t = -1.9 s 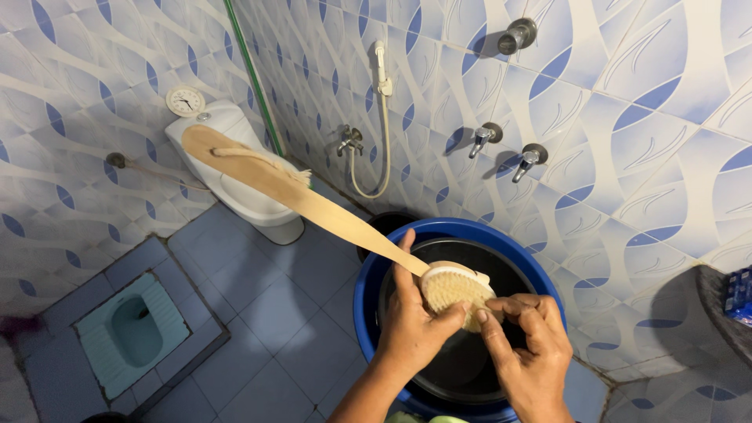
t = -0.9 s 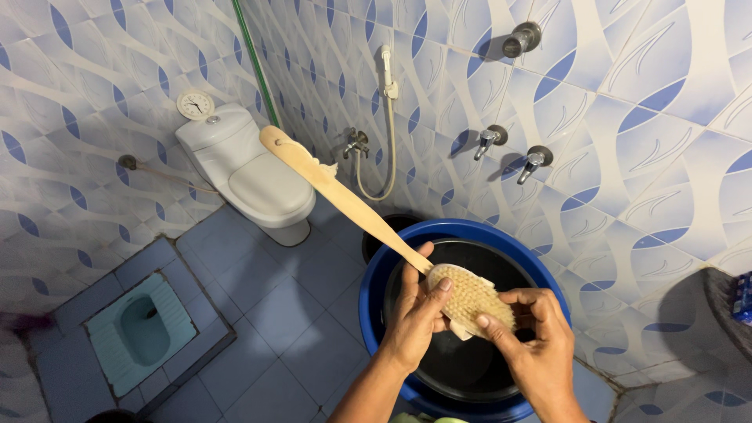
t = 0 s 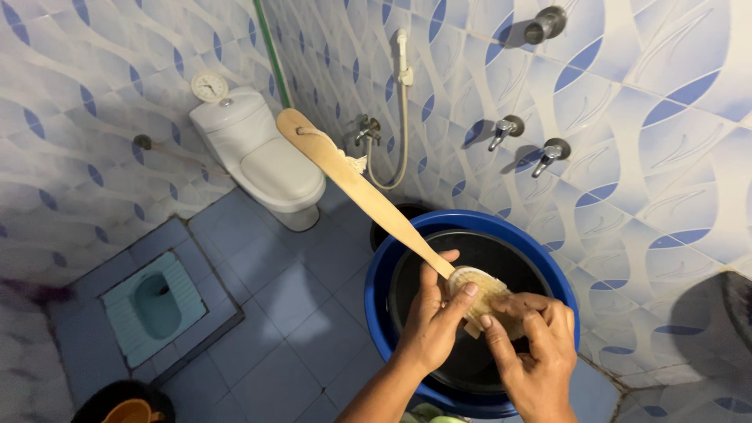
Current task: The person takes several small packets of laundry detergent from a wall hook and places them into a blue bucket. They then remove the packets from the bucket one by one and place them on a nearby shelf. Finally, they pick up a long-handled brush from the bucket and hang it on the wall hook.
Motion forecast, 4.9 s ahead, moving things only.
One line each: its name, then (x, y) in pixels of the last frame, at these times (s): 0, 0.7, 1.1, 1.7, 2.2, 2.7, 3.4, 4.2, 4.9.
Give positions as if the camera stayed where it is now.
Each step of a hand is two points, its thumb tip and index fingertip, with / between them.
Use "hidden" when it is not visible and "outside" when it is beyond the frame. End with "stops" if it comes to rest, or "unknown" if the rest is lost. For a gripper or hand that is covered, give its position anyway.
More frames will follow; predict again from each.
long-handled wooden bath brush: (402, 230) (418, 227) (456, 215) (468, 214) (461, 223) (439, 229) (239, 407) outside outside
left hand: (470, 287)/(455, 252) (489, 264)/(467, 241) (524, 254)/(510, 235) (525, 255)/(527, 246) (519, 252)/(525, 244) (496, 255)/(501, 250) (308, 379)/(314, 361) outside outside
right hand: (485, 318)/(500, 305) (648, 254)/(640, 266) (564, 289)/(573, 262) (573, 281)/(573, 276) (626, 250)/(649, 229) (564, 247)/(563, 249) (367, 339)/(365, 335) outside outside

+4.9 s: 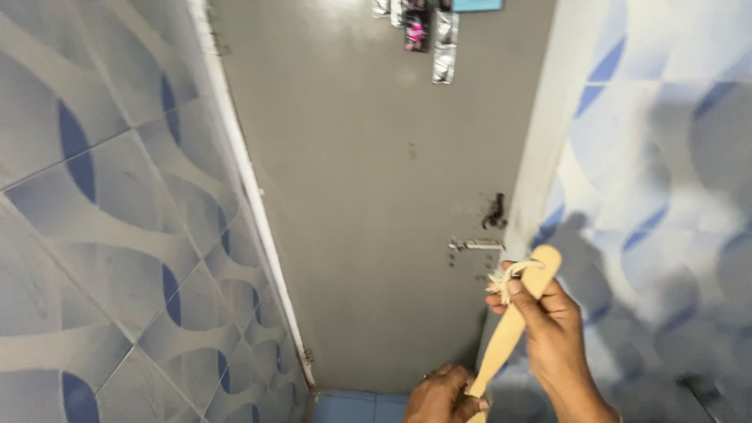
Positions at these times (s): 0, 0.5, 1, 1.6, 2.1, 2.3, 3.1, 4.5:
long-handled wooden bath brush: (499, 347) (452, 325) (434, 348) (379, 318) (344, 252) (326, 238) (319, 155) (287, 98)
left hand: (480, 406)/(469, 386) (439, 300)/(420, 279) (407, 272)/(414, 271) (363, 254)/(361, 240) (332, 199)/(332, 203) (322, 165)/(327, 168) (281, 56)/(286, 66) outside
right hand: (514, 288)/(504, 272) (445, 277)/(431, 271) (423, 305)/(408, 301) (381, 252)/(378, 249) (350, 196)/(343, 194) (340, 168)/(341, 167) (291, 70)/(291, 70) (288, 19)/outside

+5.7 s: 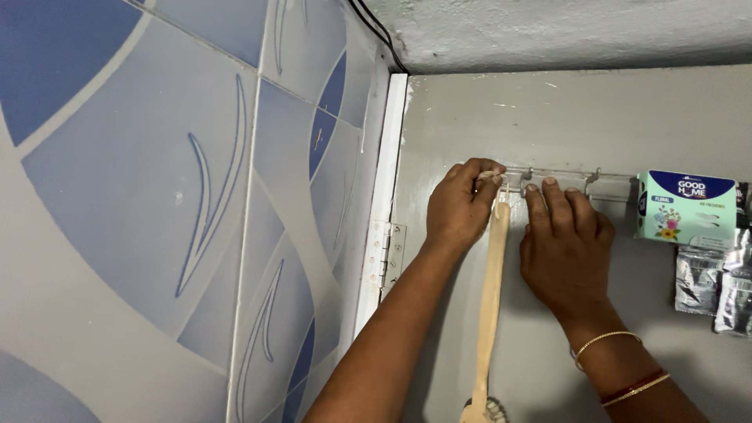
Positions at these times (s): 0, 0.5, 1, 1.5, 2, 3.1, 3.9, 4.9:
long-handled wooden bath brush: (489, 323) (481, 325) (483, 335) (489, 350) (485, 362) (485, 365) (490, 361) (492, 353)
left hand: (498, 178)/(498, 170) (501, 187)/(490, 169) (500, 188)/(493, 184) (494, 195)/(489, 192) (493, 204)/(488, 200) (483, 220)/(477, 204) (507, 226)/(482, 204) (504, 221)/(473, 185)
right hand: (534, 225)/(530, 189) (535, 225)/(531, 189) (517, 242)/(519, 219) (482, 294)/(494, 304) (480, 309)/(486, 323) (471, 361)/(504, 354) (492, 343)/(519, 343) (517, 359)/(537, 348)

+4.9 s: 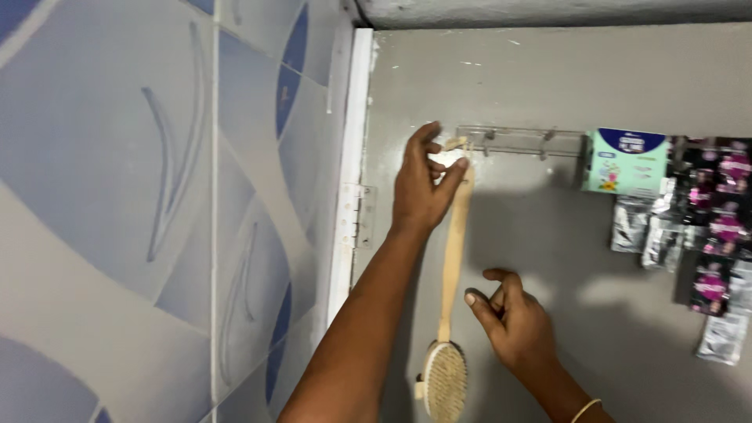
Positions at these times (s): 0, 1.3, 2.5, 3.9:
left hand: (466, 165)/(436, 127) outside unknown
right hand: (471, 295)/(489, 284) outside unknown

